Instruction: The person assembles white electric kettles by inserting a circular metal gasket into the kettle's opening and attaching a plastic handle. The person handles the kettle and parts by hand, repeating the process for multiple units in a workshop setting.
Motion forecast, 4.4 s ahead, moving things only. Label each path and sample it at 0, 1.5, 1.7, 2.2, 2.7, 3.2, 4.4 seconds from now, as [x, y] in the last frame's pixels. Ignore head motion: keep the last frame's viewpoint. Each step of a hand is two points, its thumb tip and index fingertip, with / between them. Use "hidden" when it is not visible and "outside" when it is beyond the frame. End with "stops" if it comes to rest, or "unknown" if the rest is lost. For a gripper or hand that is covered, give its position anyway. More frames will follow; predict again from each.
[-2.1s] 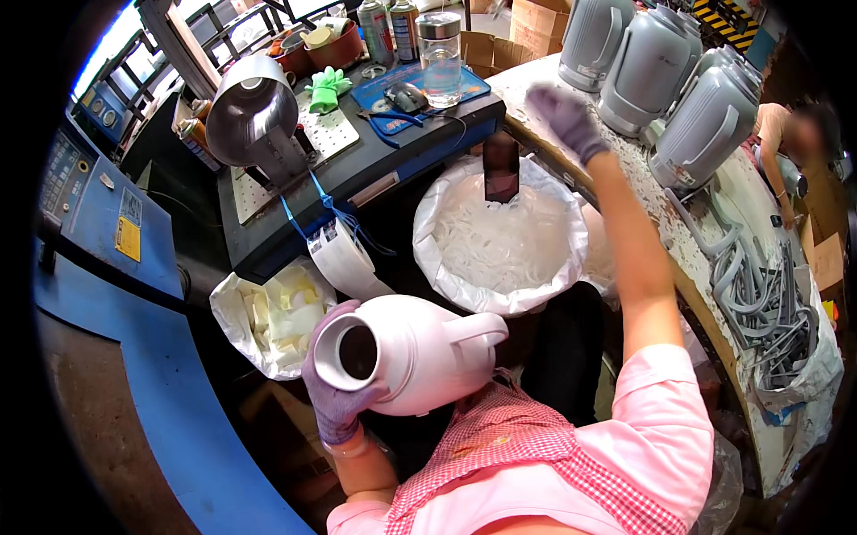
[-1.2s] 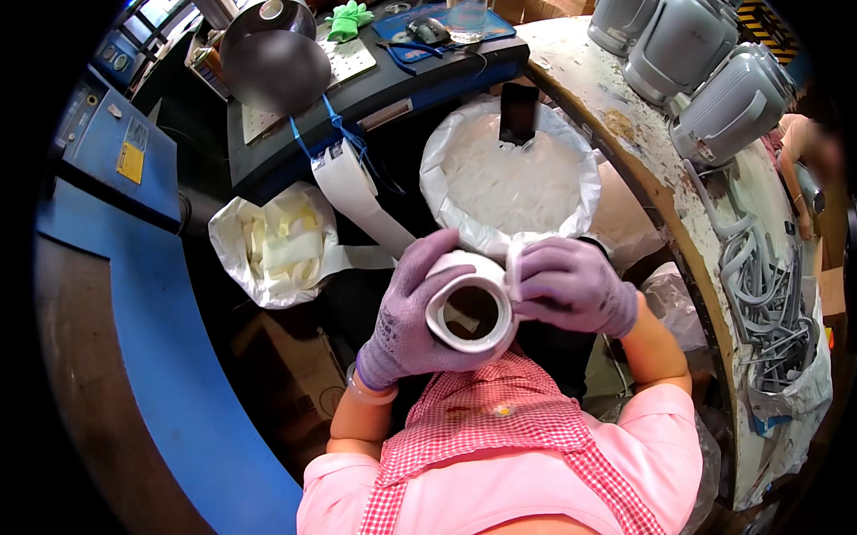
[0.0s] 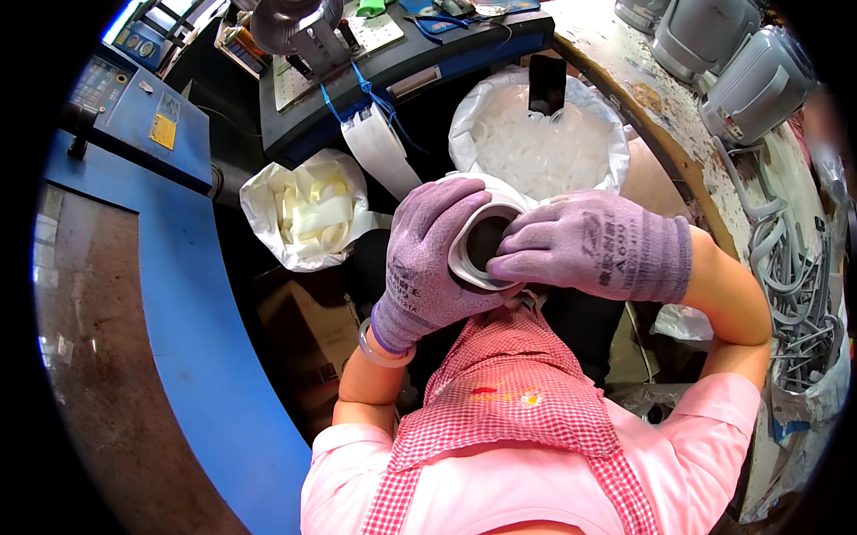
white kettle body: [479, 234] [380, 217] [494, 168] [494, 196] [495, 201] [481, 205] [479, 208]
printed sticker label: hidden hidden hidden hidden [364, 135] [450, 189] [496, 139]
left hand: [512, 275]/[490, 197] [419, 295]/[292, 215] [443, 284]/[327, 223] [489, 291]/[436, 252] [492, 293]/[440, 255] [483, 300]/[429, 261] [480, 300]/[425, 263]
right hand: [540, 269]/[492, 265] [625, 111]/[599, 78] [618, 99]/[592, 87] [384, 143]/[368, 124] [369, 146]/[362, 136] [474, 169]/[475, 166] [541, 125]/[548, 120]

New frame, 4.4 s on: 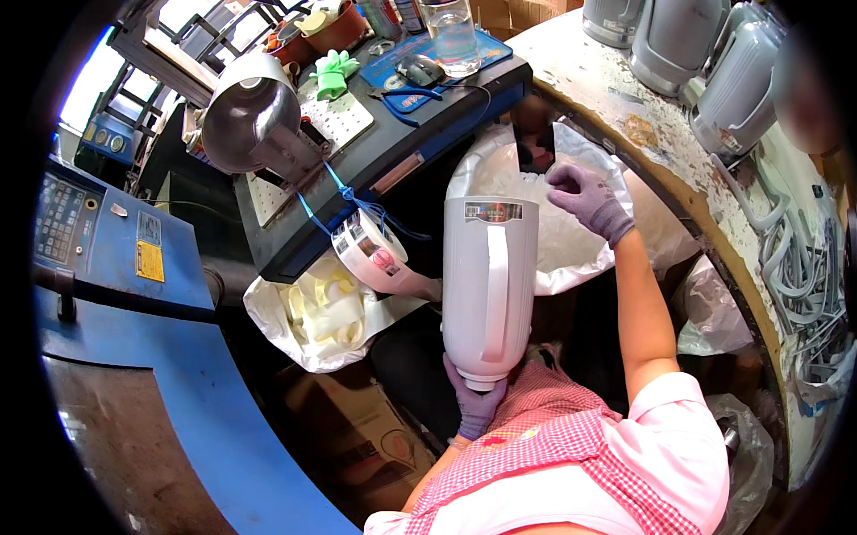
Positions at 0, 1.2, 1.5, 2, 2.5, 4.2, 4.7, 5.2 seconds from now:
white kettle body: [489, 288] [506, 284] [481, 285] [430, 257] [426, 264] [268, 70] [249, 115] [249, 115]
white kettle body: [250, 114] [250, 114] [250, 114] [250, 114] [250, 114] [175, 298] [265, 377] [510, 401]
printed sticker label: [493, 211] [530, 209] [531, 196] [525, 153] [522, 160] hidden hidden hidden
left hand: [506, 378]/[446, 352] [510, 378]/[454, 352] [444, 398]/[388, 360] [430, 392]/[384, 382] [418, 392]/[392, 385] [268, 339]/[248, 337] [385, 435]/[352, 398] [404, 409]/[398, 296]
right hand: [540, 198]/[545, 187] [556, 197]/[547, 180] [605, 196]/[597, 165] [543, 241]/[540, 208] [549, 275]/[545, 238] [311, 45]/[306, 33] [280, 158]/[282, 129] [525, 376]/[493, 310]

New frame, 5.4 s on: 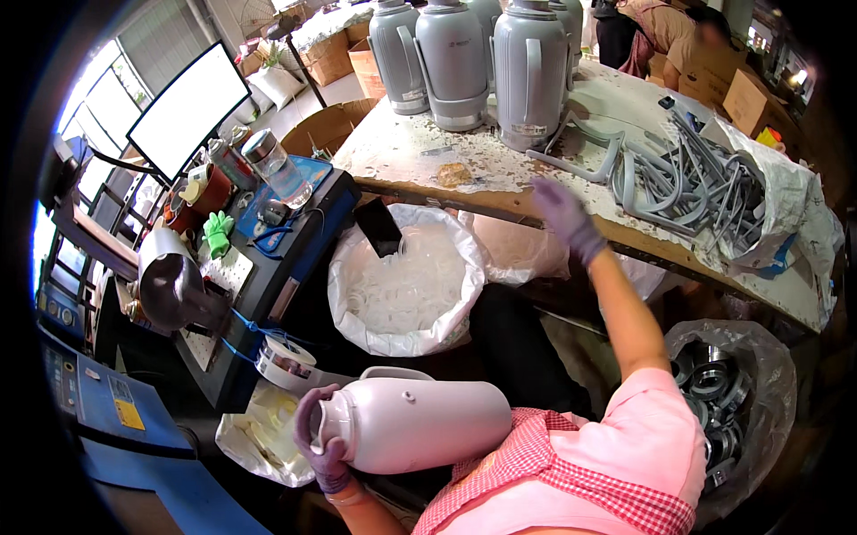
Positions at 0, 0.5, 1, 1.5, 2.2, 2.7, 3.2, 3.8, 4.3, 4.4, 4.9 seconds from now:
white kettle body: [412, 425] [361, 450] [415, 404] [399, 453] [389, 462] [447, 449] [486, 436] [499, 356] [466, 381] [465, 377] [440, 365]
grey U-shaped plastic handle: hidden [551, 154] [366, 149] [380, 393] [343, 351] [368, 346] [387, 339] [361, 485] [334, 497] [322, 486] [337, 454]
round kettle base with metal band: hidden hidden hidden hidden hidden hidden hidden hidden [629, 455] [633, 444] [716, 333]
left hand: [340, 443]/[317, 388] [373, 467]/[311, 425] [448, 396]/[396, 366] [443, 469]/[382, 461] [455, 495]/[337, 485] [369, 439]/[362, 400] [410, 424]/[427, 409] [400, 410]/[353, 363] [326, 422]/[325, 398] [317, 409]/[321, 384] [313, 418]/[308, 383]
right hand: [535, 198]/[530, 185] [555, 124]/[547, 128] [489, 249]/[464, 238] [439, 393]/[413, 360] [398, 380]/[387, 362] [457, 312]/[422, 368] [479, 309]/[449, 349] [586, 336]/[587, 301] [636, 451]/[643, 452] [625, 434]/[631, 436] [693, 350]/[713, 327]

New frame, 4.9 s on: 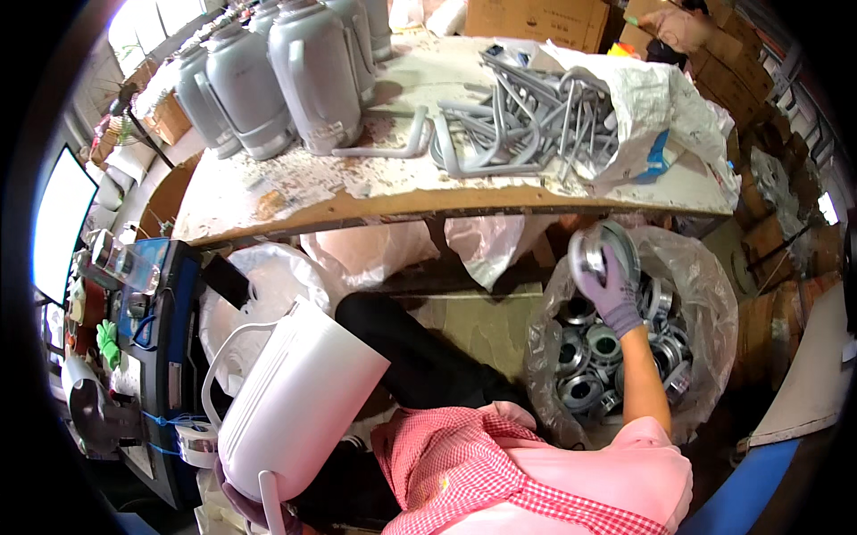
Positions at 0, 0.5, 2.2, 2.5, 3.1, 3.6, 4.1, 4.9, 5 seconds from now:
white kettle body: [297, 405] [260, 466] [190, 431] [188, 444] [206, 514] [237, 230] [289, 94] [283, 71] [283, 71]
grey U-shaped plastic handle: [273, 515] outside outside outside hidden [326, 153] hidden hidden hidden
grey U-shaped plastic handle: [408, 147] [408, 147] [408, 147] [408, 147] [408, 147] [408, 147] [408, 147] [377, 171] [369, 187]
round kettle base with metal band: [603, 258] [398, 446] [230, 280] [220, 345] [286, 433] [304, 348] [312, 174] [307, 115] [307, 115]
left hand: [234, 490]/[219, 459] outside [227, 511]/[206, 492] [231, 507]/[206, 516] outside/[169, 522] [353, 446]/[276, 390] [243, 511]/[214, 492] outside/[246, 528] outside/[253, 533]
right hand: [583, 283]/[597, 253] [431, 451]/[398, 441] [245, 326]/[225, 288] [334, 409]/[227, 346] [315, 413]/[269, 382] [348, 147]/[305, 167] [278, 136]/[304, 129] [387, 177]/[384, 165] [394, 199]/[393, 190]

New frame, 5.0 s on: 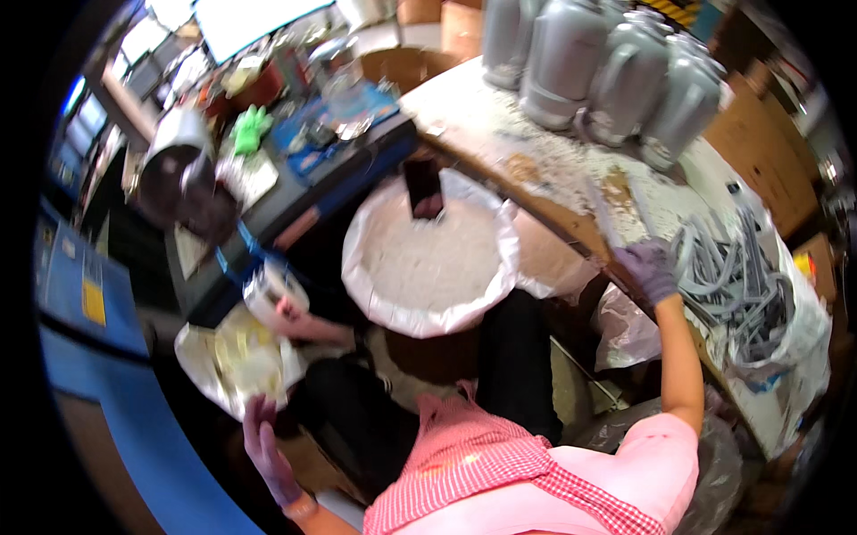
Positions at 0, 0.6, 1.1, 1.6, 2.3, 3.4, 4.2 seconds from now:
white kettle body: hidden [351, 511] [299, 476] [339, 418] [424, 426] [359, 401] [367, 377]
grey U-shaped plastic handle: [623, 241] hidden hidden [677, 267] stops
left hand: [262, 425]/[254, 397] [356, 526]/outside [321, 483]/[299, 498] [246, 422]/[257, 381] [442, 406]/[432, 336] [378, 428]/[328, 368] [428, 383]/[379, 350]
right hand: [620, 260]/[624, 251] [655, 226]/[664, 201] [440, 372]/[425, 367] [438, 424]/[389, 373] [433, 405]/[442, 388] [487, 227]/[488, 219] [415, 381]/[397, 384]

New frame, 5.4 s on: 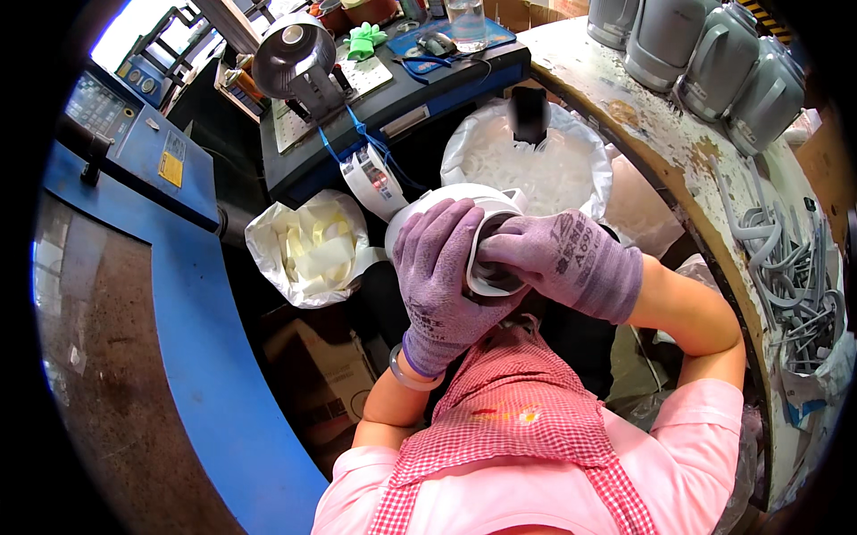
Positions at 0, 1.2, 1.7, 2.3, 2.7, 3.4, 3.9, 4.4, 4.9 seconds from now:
white kettle body: [455, 238] [483, 206] [483, 248] [480, 249] [476, 254] [472, 255] [473, 255] [483, 253] [483, 245]
printed sticker label: hidden hidden [383, 178] [496, 175] [480, 171] [485, 174] [488, 188] [512, 189] [508, 178]
left hand: [519, 269]/[481, 211] [445, 316]/[329, 270] [485, 340]/[431, 304] [485, 345]/[431, 315] [481, 346]/[425, 314] [480, 344]/[423, 313] [479, 344]/[423, 313] [480, 343]/[427, 312] [485, 342]/[434, 309]
right hand: [506, 269]/[483, 254] [608, 160]/[590, 139] [378, 170]/[370, 162] [505, 174]/[507, 176] [510, 163]/[509, 171] [512, 168]/[512, 173] [530, 180]/[541, 176] [501, 123]/[508, 132] [509, 207]/[515, 194]

